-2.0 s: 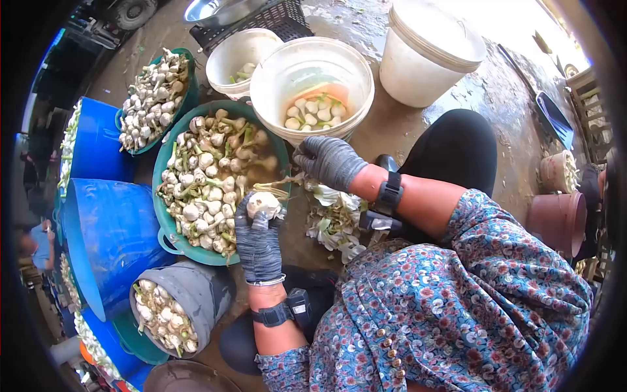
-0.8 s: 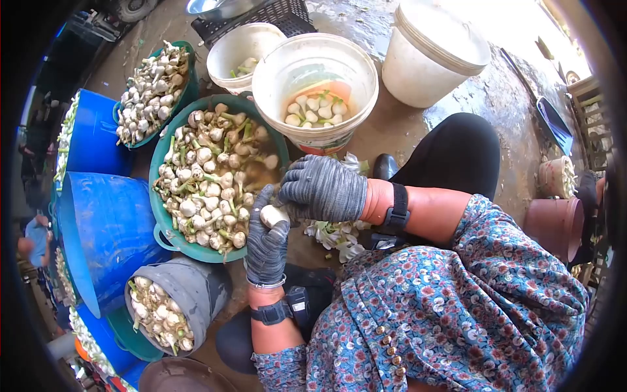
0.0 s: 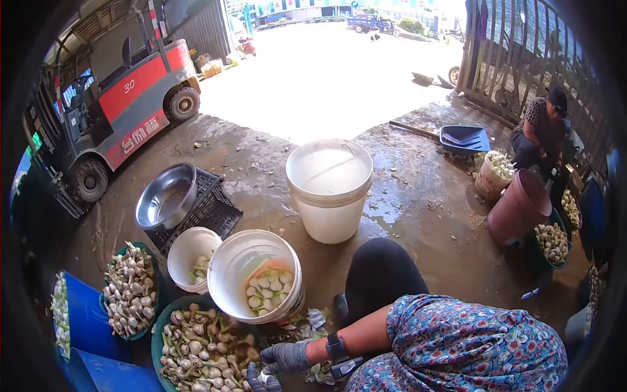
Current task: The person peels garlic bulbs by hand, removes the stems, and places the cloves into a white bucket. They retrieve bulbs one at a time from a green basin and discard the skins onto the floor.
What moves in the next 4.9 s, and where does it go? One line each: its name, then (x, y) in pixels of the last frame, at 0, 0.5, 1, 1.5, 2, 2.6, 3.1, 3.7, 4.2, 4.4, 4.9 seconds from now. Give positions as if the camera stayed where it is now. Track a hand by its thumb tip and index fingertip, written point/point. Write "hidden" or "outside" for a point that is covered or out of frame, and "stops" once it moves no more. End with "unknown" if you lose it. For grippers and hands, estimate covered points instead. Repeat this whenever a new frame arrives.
garlic bulb with green stem: (265, 377) (262, 361) (251, 381) hidden hidden hidden hidden hidden hidden hidden hidden
garlic bulb with green stem: hidden hidden hidden hidden (241, 372) (248, 366) (250, 369) (252, 376) (265, 377) (264, 376) (258, 376)
left hand: (271, 376)/(255, 365) (276, 372)/(253, 360) (243, 379)/(241, 371) outside outside/(221, 388) (256, 370)/(240, 363) (257, 371)/(244, 364) (250, 381)/(243, 368) (275, 380)/(252, 366) (274, 379)/(247, 364) (268, 378)/(242, 364)
right hand: (265, 373)/(268, 366) (260, 353)/(265, 347) (253, 372)/(261, 371) (238, 362)/(244, 360) (244, 380)/(239, 368) (260, 359)/(256, 356) (261, 363)/(260, 358) (254, 351)/(247, 344) (264, 368)/(261, 364) (262, 369)/(258, 363) (261, 368)/(264, 361)

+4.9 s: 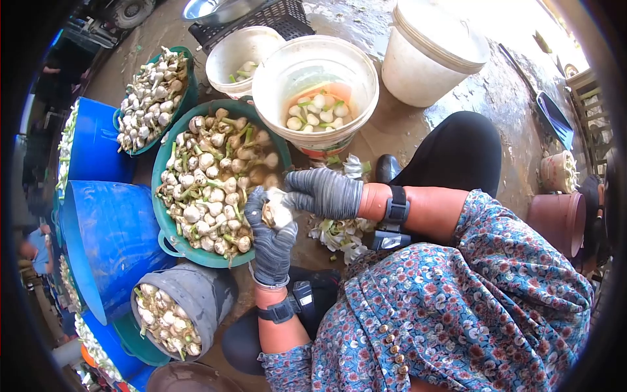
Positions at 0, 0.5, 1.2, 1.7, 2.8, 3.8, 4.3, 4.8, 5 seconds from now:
garlic bulb with green stem: (277, 213) (293, 215) (281, 122) hidden hidden hidden hidden hidden hidden
garlic bulb with green stem: hidden hidden hidden hidden (280, 200) (286, 219) (292, 209) (285, 191) (285, 197)
left hand: (288, 220)/(261, 190) (301, 218)/(290, 193) (264, 207)/(279, 202) (283, 222)/(273, 206) (284, 204)/(268, 193) (299, 229)/(284, 195) (297, 218)/(284, 191) (296, 205)/(277, 179) (291, 202)/(281, 179)
right hand: (286, 203)/(292, 194) (303, 180)/(309, 178) (295, 138)/(295, 158) (251, 167)/(257, 159) (298, 195)/(299, 189) (296, 211)/(297, 199) (294, 191)/(302, 196) (295, 187)/(297, 182) (307, 182)/(309, 193)

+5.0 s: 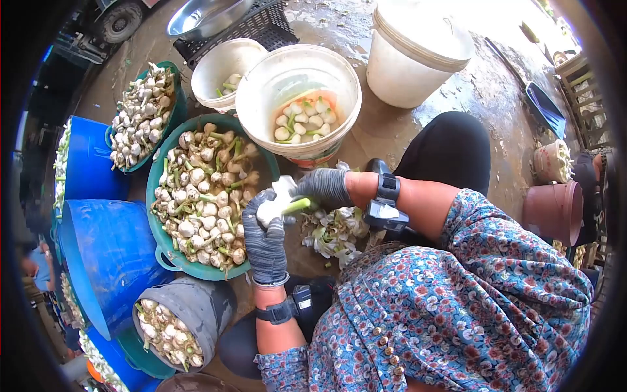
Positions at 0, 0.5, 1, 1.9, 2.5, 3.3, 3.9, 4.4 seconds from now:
garlic bulb with green stem: (271, 211) (271, 193) hidden hidden hidden hidden hidden hidden
garlic bulb with green stem: hidden hidden hidden (245, 212) (253, 210) (267, 225) (268, 217) (263, 211)
left hand: (277, 216)/(266, 194) (277, 216)/(260, 200) (218, 241)/(212, 232) (236, 219)/(238, 206) (257, 215)/(246, 202) (278, 227)/(263, 197) (276, 223)/(257, 198) (276, 221)/(257, 195)
right hand: (293, 194)/(296, 205) (272, 181)/(274, 177) (238, 182)/(246, 170) (249, 196)/(255, 204) (268, 200)/(272, 196) (275, 215)/(273, 208) (271, 213)/(274, 203) (275, 210)/(279, 198)

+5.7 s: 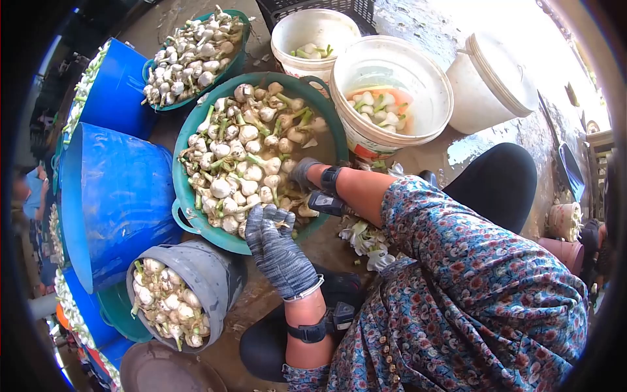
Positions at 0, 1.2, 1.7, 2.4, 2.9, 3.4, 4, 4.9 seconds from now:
garlic bulb with green stem: hidden (348, 187) (344, 188) (352, 201) (356, 205) (354, 201) (357, 191) (368, 202)
left hand: (262, 220)/(256, 207) (347, 197)/(341, 175) (345, 194)/(336, 177) (361, 206)/(342, 178) (361, 211)/(343, 179) (363, 206)/(344, 179) (364, 199)/(352, 168) (370, 206)/(361, 175)
right hand: (282, 182)/(295, 184) (379, 142)/(381, 144) (368, 186)/(371, 178) (392, 174)/(385, 163) (377, 203)/(377, 197) (371, 194)/(374, 190) (373, 177)/(373, 177) (379, 188)/(380, 184)

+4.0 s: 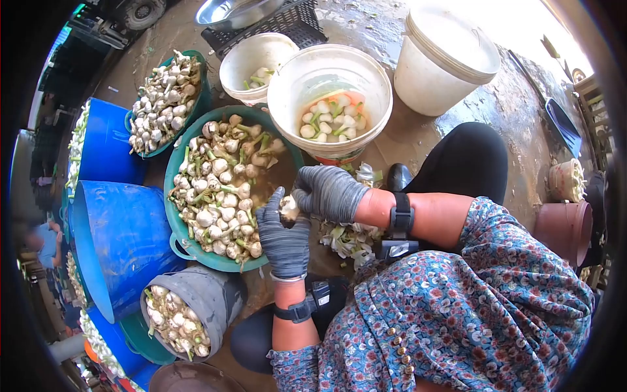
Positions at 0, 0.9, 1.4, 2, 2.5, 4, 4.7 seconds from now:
left hand: (300, 213)/(279, 189) (300, 219)/(290, 193) (300, 214)/(283, 195) (271, 214)/(269, 195) (303, 217)/(289, 201) (304, 217)/(278, 193) (289, 214)/(278, 198)
right hand: (299, 194)/(304, 192) (301, 203)/(306, 198) (302, 206)/(306, 198) (339, 202)/(335, 195) (310, 213)/(304, 203) (302, 221)/(299, 203) (307, 194)/(302, 188)

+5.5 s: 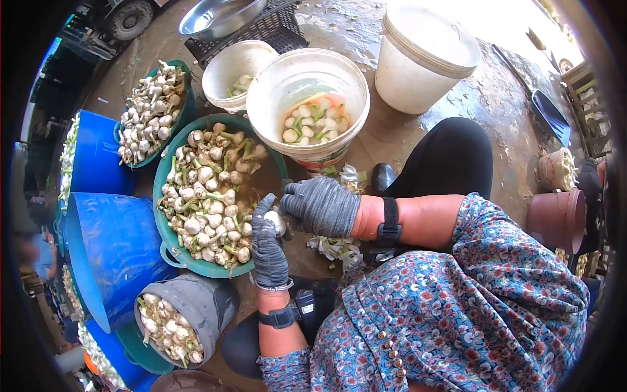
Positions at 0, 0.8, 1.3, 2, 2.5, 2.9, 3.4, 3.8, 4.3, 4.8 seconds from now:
garlic bulb with green stem: (274, 222) (288, 213) (280, 214) (278, 211) (275, 211) (270, 210) (308, 81) hidden hidden hidden
left hand: (263, 218)/(271, 199) (291, 214)/(287, 205) (285, 219)/(273, 202) (260, 214)/(264, 200) (258, 215)/(255, 213) (242, 215)/(258, 214) (346, 247)/(337, 234) (284, 226)/(277, 217) (257, 222)/(244, 218) (264, 210)/(251, 201)
right hand: (293, 218)/(292, 210) (292, 206)/(294, 199) (290, 213)/(302, 219) (284, 211)/(281, 199) (293, 226)/(286, 217) (293, 224)/(285, 216) (328, 83)/(315, 91) (231, 179)/(233, 173) (246, 186)/(251, 184) (275, 186)/(272, 177)

